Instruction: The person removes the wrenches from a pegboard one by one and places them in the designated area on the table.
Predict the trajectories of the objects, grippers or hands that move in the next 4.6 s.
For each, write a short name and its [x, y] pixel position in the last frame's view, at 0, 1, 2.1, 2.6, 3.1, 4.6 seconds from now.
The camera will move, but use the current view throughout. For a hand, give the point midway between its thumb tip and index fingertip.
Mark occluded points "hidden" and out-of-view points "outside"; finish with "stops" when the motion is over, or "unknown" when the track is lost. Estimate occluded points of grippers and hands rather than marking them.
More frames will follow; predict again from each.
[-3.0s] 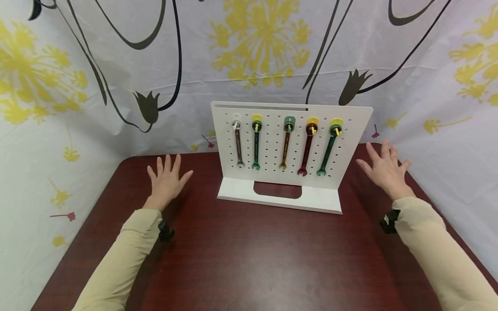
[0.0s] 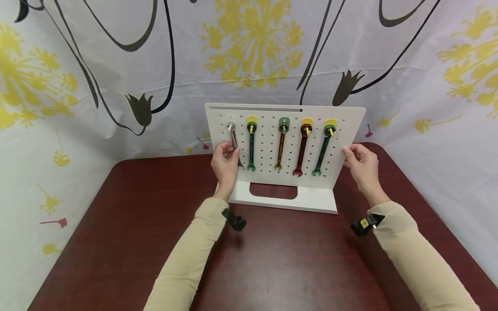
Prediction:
silver wrench: [235, 145] [237, 152] [234, 160] [234, 163] [233, 161] [198, 188]
left hand: [239, 146] [240, 150] [237, 158] [237, 160] [236, 157] [201, 184]

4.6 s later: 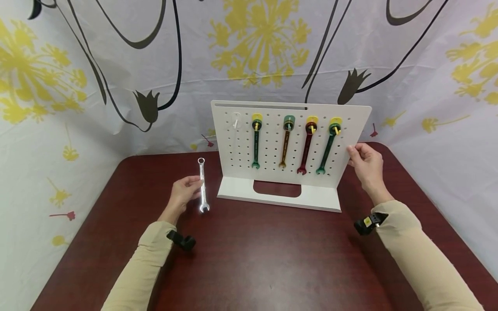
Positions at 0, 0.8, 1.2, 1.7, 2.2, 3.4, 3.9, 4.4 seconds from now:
silver wrench: [202, 185] [200, 193] stops
left hand: [206, 180] [204, 187] [204, 189] [204, 191] [204, 191] [203, 189] [209, 175] [233, 162]

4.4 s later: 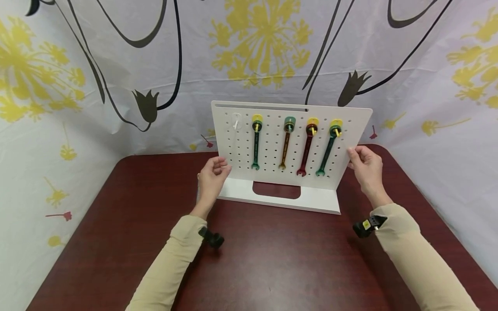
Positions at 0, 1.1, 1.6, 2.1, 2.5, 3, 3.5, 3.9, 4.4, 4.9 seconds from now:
green wrench: [256, 145] [256, 145] [257, 145] [257, 146] [257, 146] [258, 147] [258, 149] [258, 151] [257, 154] [257, 156]
left hand: [232, 163] [258, 151] [260, 150] [260, 149] [261, 149] [262, 150] [262, 152] [262, 154] [260, 158] [261, 161]

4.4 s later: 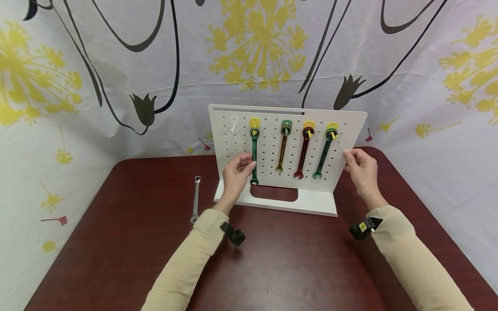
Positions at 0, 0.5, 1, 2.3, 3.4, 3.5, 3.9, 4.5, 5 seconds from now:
green wrench: [254, 156] [255, 159] [254, 161] [252, 163] [223, 173] [220, 175] [209, 181] [195, 189] [188, 194]
left hand: [258, 160] [259, 163] [258, 164] [256, 166] [227, 175] [224, 176] [214, 181] [199, 189] [191, 193]

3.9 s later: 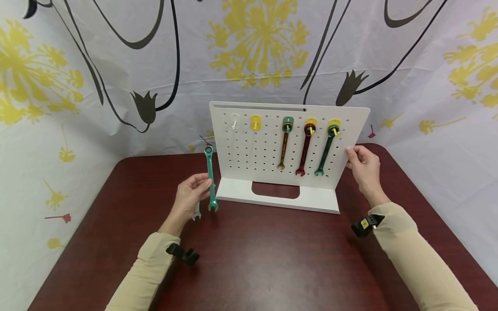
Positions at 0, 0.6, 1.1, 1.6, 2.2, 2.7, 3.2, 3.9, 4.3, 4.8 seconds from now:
green wrench: [211, 179] [196, 187] [189, 192] [187, 195] [185, 197] stops
left hand: [215, 179] [200, 187] [193, 190] [189, 193] [188, 195] [189, 196] [188, 198] stops

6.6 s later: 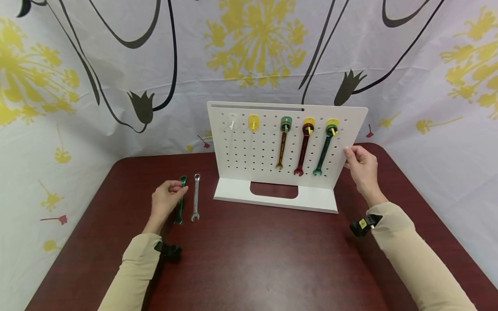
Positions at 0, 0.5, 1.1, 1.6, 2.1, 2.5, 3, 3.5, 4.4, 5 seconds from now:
left hand: [188, 186] [218, 176] [254, 170] [270, 164] [280, 159] [284, 155] [285, 154] [286, 152] [286, 152] [290, 155]

